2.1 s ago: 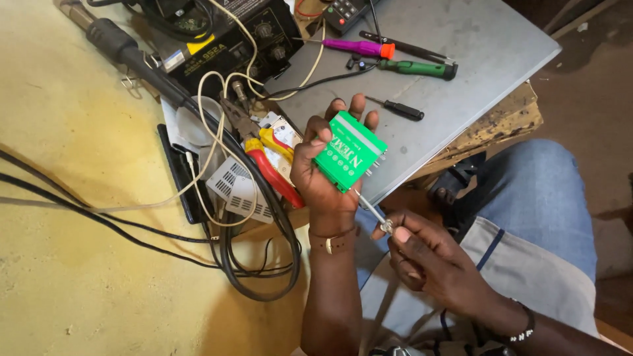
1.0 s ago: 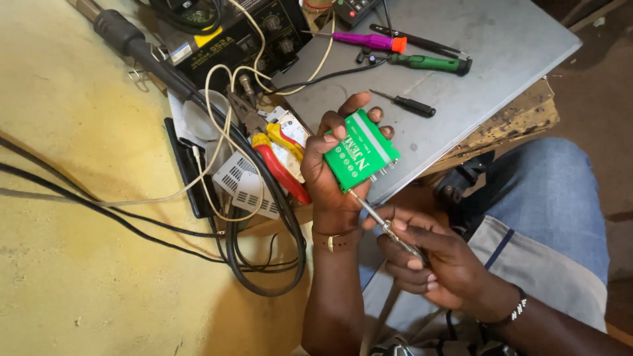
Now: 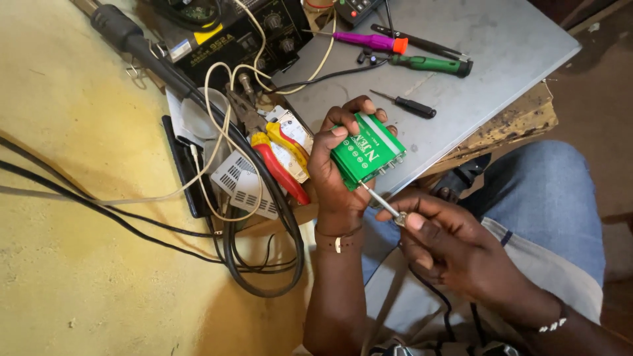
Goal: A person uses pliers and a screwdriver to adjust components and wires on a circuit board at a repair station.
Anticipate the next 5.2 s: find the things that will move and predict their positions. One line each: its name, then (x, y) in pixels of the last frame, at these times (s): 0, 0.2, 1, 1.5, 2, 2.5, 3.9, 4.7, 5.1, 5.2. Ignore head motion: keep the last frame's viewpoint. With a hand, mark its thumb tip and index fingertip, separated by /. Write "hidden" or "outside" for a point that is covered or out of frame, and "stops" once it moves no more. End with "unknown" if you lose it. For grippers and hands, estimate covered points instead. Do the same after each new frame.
green NJEMA amplifier box: (367, 150) (367, 149) (362, 144) (362, 145) (364, 146) (370, 150) (361, 138) stops
clear-handled tester screwdriver: (403, 220) (404, 218) (411, 224) (403, 222) (402, 218) (407, 222) (454, 223) (307, 264) (283, 306) (283, 310)
left hand: (344, 133)/(354, 134) (345, 133)/(355, 134) (332, 124)/(348, 131) (329, 121)/(348, 131) (336, 126)/(348, 135) (348, 133)/(353, 136) (329, 127)/(320, 114) (291, 257)/(286, 245) (265, 293)/(264, 272) (269, 296)/(269, 273)
right hand: (410, 219)/(378, 218) (411, 218)/(383, 218) (414, 222)/(388, 223) (409, 215)/(382, 226) (408, 214)/(382, 219) (406, 221)/(379, 213) (451, 232)/(435, 202) (312, 231)/(306, 220) (276, 182)/(281, 162) (279, 184)/(285, 160)

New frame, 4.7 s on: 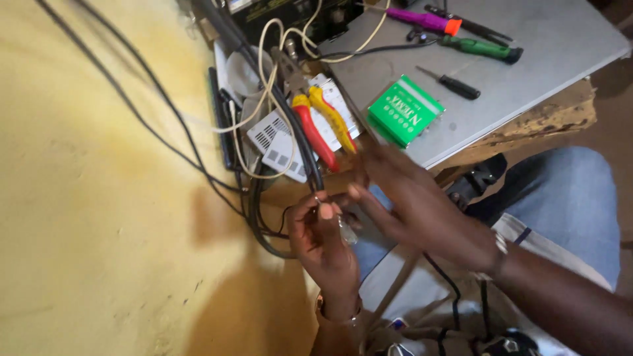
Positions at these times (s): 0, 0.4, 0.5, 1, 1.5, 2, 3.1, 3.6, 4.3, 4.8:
clear-handled tester screwdriver: (339, 222) (314, 254) (315, 257) (339, 225) (441, 180) (454, 270) (453, 207) (446, 198) (456, 195) (446, 179)
red and yellow pliers: (310, 107) (307, 104) (307, 104) (414, 137) (534, 183) (512, 284) (520, 239) (522, 235) (524, 233) (526, 210)
left hand: (326, 211)/(319, 201) (300, 239)/(298, 221) (304, 241)/(305, 221) (343, 218)/(343, 187) (459, 174)/(450, 168) (475, 266)/(466, 258) (463, 204)/(458, 202) (471, 195)/(472, 198) (481, 192)/(479, 200) (462, 179)/(461, 174)
right hand: (355, 182)/(348, 175) (312, 146)/(320, 127) (313, 149)/(323, 127) (417, 178)/(422, 200) (555, 253)/(481, 228) (531, 348)/(470, 322) (513, 266)/(486, 245) (518, 250)/(495, 242) (519, 238)/(503, 237) (538, 261)/(476, 215)

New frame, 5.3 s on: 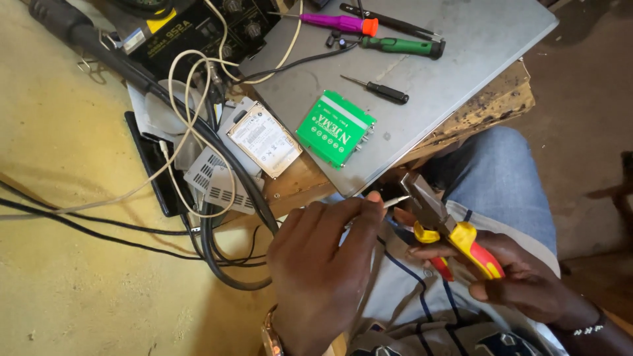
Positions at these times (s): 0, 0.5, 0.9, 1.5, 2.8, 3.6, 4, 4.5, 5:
clear-handled tester screwdriver: (360, 217) (357, 217) (355, 217) (356, 219) (380, 229) (382, 227) (325, 221) (321, 222) (314, 224)
red and yellow pliers: (448, 233) (445, 229) (445, 235) (439, 233) (458, 212) (462, 196) (432, 233) (432, 244) (426, 241)
left hand: (377, 203)/(376, 206) (375, 202)/(371, 210) (379, 203)/(373, 209) (381, 208)/(378, 205) (389, 245)/(402, 209) (394, 238)/(399, 210) (322, 230)/(337, 204) (325, 220)/(334, 208) (324, 214)/(329, 203)
right hand: (469, 290)/(419, 249) (458, 281)/(421, 255) (460, 288)/(416, 251) (452, 284)/(418, 256) (453, 238)/(439, 217) (447, 231)/(439, 198) (450, 279)/(420, 218) (455, 278)/(411, 233) (447, 270)/(413, 232)

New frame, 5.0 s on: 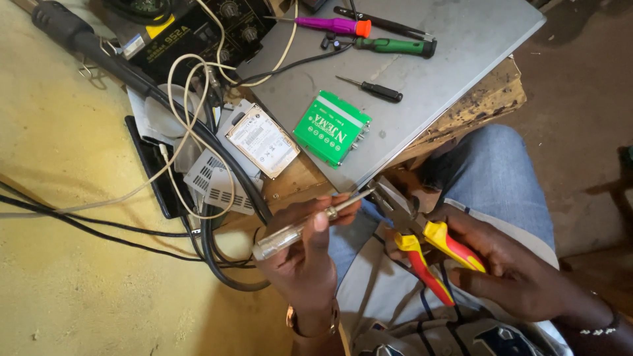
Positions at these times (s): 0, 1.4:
clear-handled tester screwdriver: (313, 222) (341, 267)
left hand: (322, 213)/(327, 202) (384, 266)/(345, 211)
right hand: (445, 267)/(411, 230) (428, 270)/(413, 247)

